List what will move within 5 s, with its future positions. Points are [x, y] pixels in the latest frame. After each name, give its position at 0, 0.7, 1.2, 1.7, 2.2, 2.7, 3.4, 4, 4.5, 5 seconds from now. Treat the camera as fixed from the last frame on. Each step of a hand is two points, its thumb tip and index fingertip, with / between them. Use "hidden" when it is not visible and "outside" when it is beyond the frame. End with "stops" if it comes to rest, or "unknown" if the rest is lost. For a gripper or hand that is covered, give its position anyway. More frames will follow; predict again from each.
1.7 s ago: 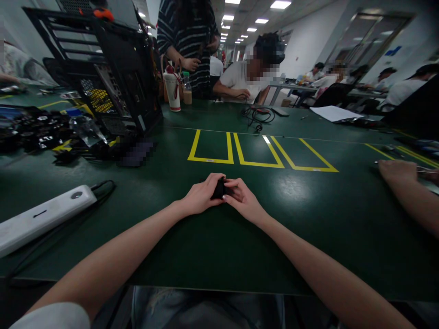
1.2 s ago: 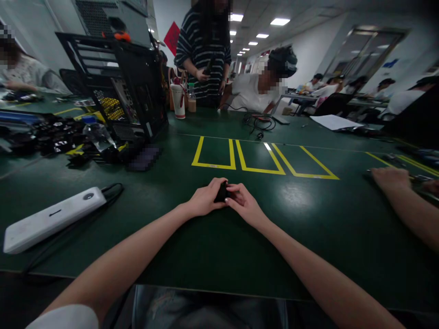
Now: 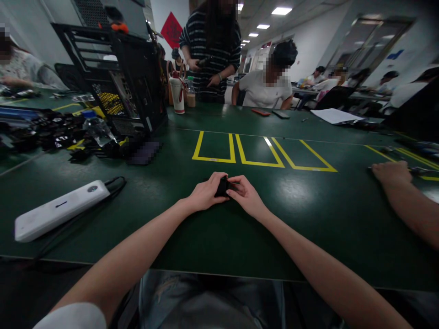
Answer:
small black cylindrical part: [222, 187] [222, 188] [222, 186] [222, 186] [222, 187] [224, 188] [225, 196] [166, 308] [57, 240] [73, 237]
left hand: [227, 199]/[228, 176] [227, 199]/[229, 176] [227, 198]/[229, 176] [229, 197]/[228, 176] [228, 198]/[228, 176] [228, 198]/[229, 173] [230, 208]/[230, 182] outside/[190, 306] [81, 243]/[87, 222] [98, 234]/[99, 218]
right hand: [228, 191]/[228, 181] [228, 195]/[227, 182] [228, 194]/[227, 182] [229, 193]/[226, 181] [231, 194]/[224, 181] [235, 194]/[233, 181] [237, 209]/[232, 196] outside/[172, 275] [319, 236]/[322, 224] [315, 233]/[315, 228]

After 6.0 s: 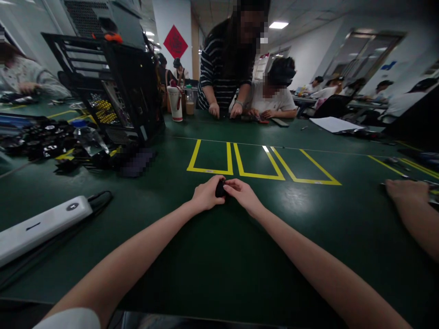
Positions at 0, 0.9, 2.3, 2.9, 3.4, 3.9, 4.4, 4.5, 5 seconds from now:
small black cylindrical part: [220, 188] [225, 194] stops
right hand: [225, 187]/[223, 183] [230, 198]/[228, 190] stops

